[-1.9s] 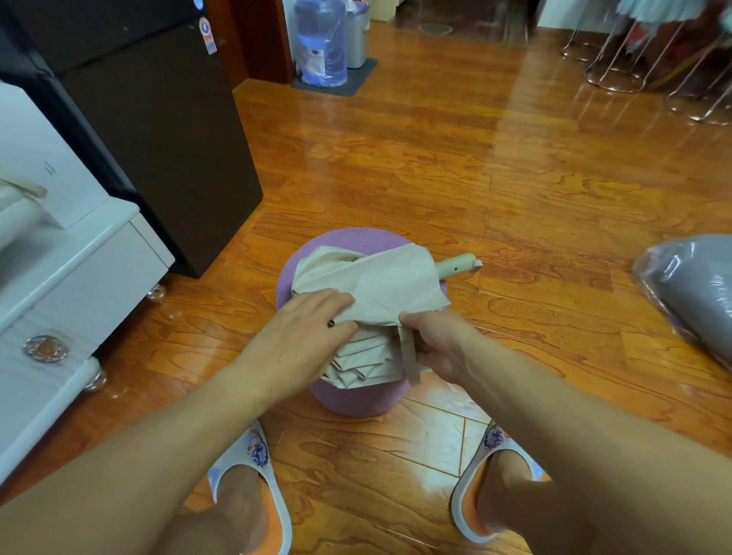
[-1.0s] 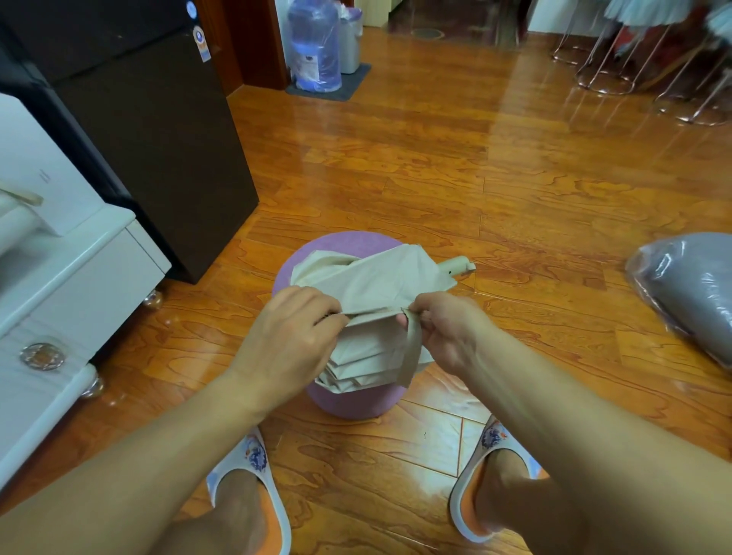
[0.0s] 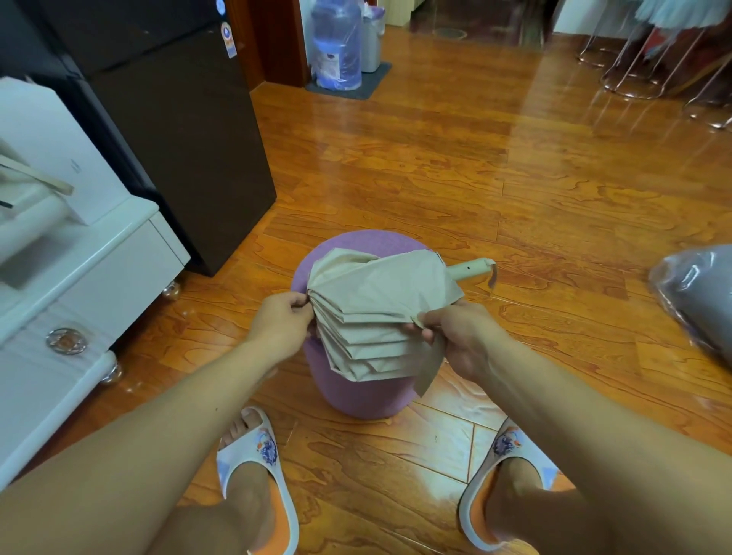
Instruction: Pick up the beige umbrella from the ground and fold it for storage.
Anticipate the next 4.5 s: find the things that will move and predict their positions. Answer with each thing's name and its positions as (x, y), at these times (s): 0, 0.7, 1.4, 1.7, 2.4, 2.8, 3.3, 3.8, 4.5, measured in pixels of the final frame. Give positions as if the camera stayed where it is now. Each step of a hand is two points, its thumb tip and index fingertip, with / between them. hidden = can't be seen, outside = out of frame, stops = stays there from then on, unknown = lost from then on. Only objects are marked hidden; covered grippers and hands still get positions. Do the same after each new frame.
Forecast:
left hand: (311, 304)/(319, 316) (351, 316)/(355, 288) (325, 311)/(321, 298) (315, 312)/(314, 314) (369, 313)/(364, 276) (372, 313)/(357, 282) (372, 321)/(357, 294) (366, 322)/(352, 295) (330, 293)/(331, 295)
right hand: (417, 321)/(417, 300) (400, 313)/(402, 305) (402, 305)/(402, 293) (398, 298)/(402, 285) (396, 335)/(400, 321) (393, 311)/(388, 336) (394, 259)/(406, 284) (384, 297)/(383, 302) (387, 296)/(387, 306)

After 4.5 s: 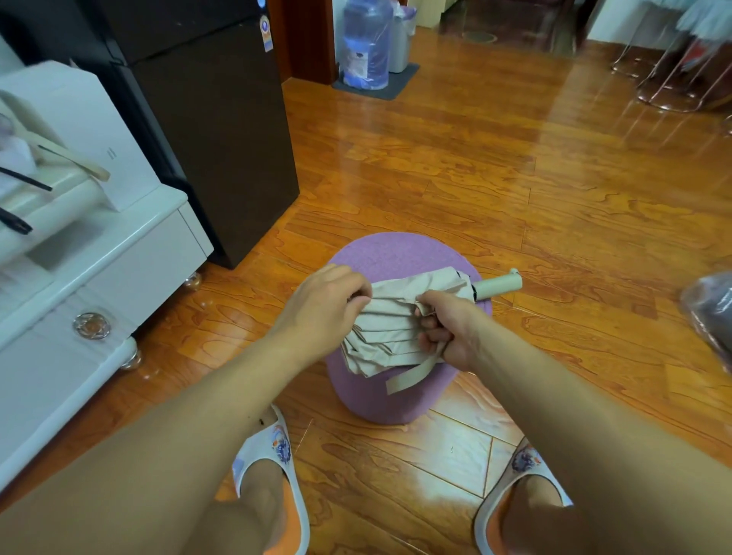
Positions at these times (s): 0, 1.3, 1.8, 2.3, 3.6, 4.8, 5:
left hand: (365, 296)/(365, 298) (369, 335)/(371, 313) (374, 328)/(376, 310) (357, 295)/(348, 279) (347, 284)/(337, 275) (346, 263)/(350, 266) (346, 267)/(349, 272)
right hand: (420, 302)/(422, 313) (456, 300)/(469, 314) (436, 303)/(421, 272) (420, 270)/(419, 267) (427, 255)/(422, 256) (433, 245)/(424, 243) (432, 244)/(423, 245)

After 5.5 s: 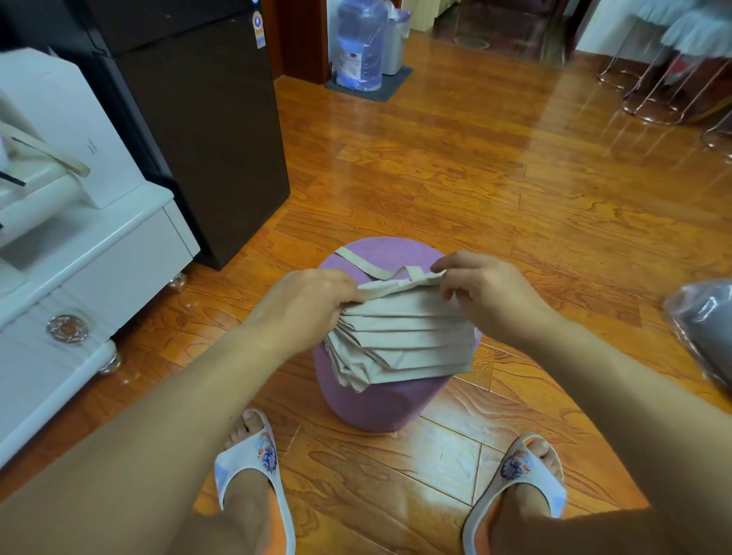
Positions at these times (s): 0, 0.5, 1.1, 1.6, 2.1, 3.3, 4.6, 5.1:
beige folding umbrella: (403, 325) (400, 324) (398, 322) (399, 319) (399, 317) stops
left hand: (333, 302)/(365, 298) (358, 306)/(361, 289) (337, 275)/(343, 282) (339, 276)/(336, 283) (339, 288)/(329, 291) (326, 274)/(339, 261) (338, 273)/(346, 268) (330, 277)/(357, 275)
right hand: (456, 284)/(444, 293) (415, 301)/(421, 303) (422, 280)/(423, 284) (422, 264)/(417, 261) (427, 262)/(418, 259) (428, 257)/(416, 254) (433, 238)/(427, 230) (416, 339)/(407, 318)

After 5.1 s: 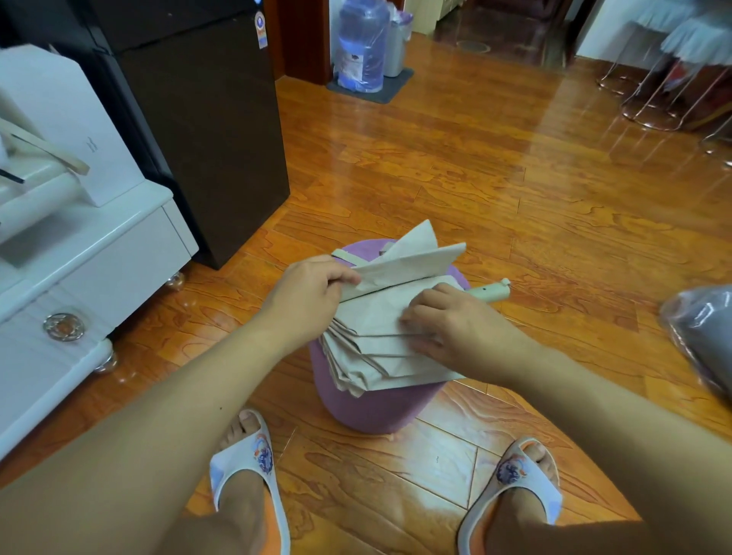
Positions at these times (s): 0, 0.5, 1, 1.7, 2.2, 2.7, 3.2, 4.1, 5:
left hand: (329, 279)/(356, 278) (359, 293)/(359, 291) (348, 298)/(353, 290) (362, 317)/(360, 315) (360, 274)/(359, 278) (374, 306)/(371, 276) (365, 337)/(370, 333) (365, 275)/(365, 285) (366, 279)/(357, 272)
right hand: (414, 342)/(405, 321) (422, 262)/(420, 250) (438, 283)/(427, 280) (433, 265)/(427, 266) (412, 313)/(416, 270) (455, 269)/(446, 274) (444, 266)/(439, 273) (452, 278)/(438, 275) (447, 278)/(439, 274)

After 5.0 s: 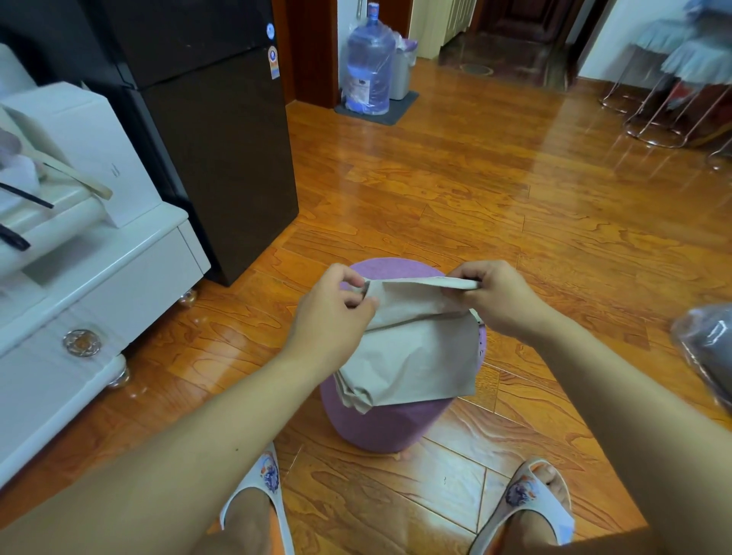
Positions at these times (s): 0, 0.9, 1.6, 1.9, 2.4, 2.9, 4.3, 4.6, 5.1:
beige folding umbrella: (406, 340) (405, 338) (405, 338) (406, 343) (408, 353) (406, 353) (410, 354) (404, 358) (398, 363)
left hand: (371, 298)/(362, 291) (367, 297)/(366, 276) (359, 287)/(354, 286) (376, 327)/(380, 302) (372, 404)/(379, 385) (384, 414)/(368, 385) (353, 365)/(390, 309) (363, 358)/(377, 306) (364, 335)/(369, 311)
right hand: (449, 296)/(441, 293) (452, 294)/(442, 293) (458, 295)/(445, 293) (466, 304)/(451, 302) (488, 327)/(476, 294) (483, 346)/(482, 325) (417, 367)/(430, 302) (420, 396)/(422, 335) (435, 370)/(428, 327)

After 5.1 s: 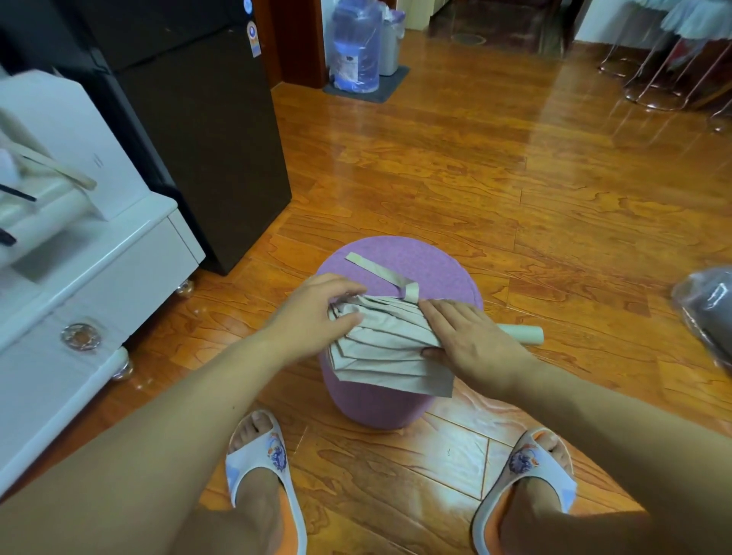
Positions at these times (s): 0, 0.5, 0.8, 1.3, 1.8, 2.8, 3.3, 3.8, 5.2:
beige folding umbrella: (395, 339) (395, 334) (397, 333) (393, 334) (397, 329) (398, 327) (399, 326) (402, 325) (413, 327)
left hand: (358, 313)/(363, 288) (339, 275)/(344, 280) (347, 312)/(348, 301) (349, 292)/(351, 295) (356, 329)/(364, 311) (349, 315)/(345, 329) (344, 324)/(339, 302) (359, 338)/(408, 291) (349, 336)/(370, 298)
right hand: (432, 344)/(424, 302) (437, 336)/(426, 297) (442, 333)/(426, 297) (424, 337)/(422, 302) (424, 333)/(421, 295) (427, 325)/(421, 287) (425, 328)/(419, 290) (419, 327)/(417, 288) (480, 340)/(497, 328)

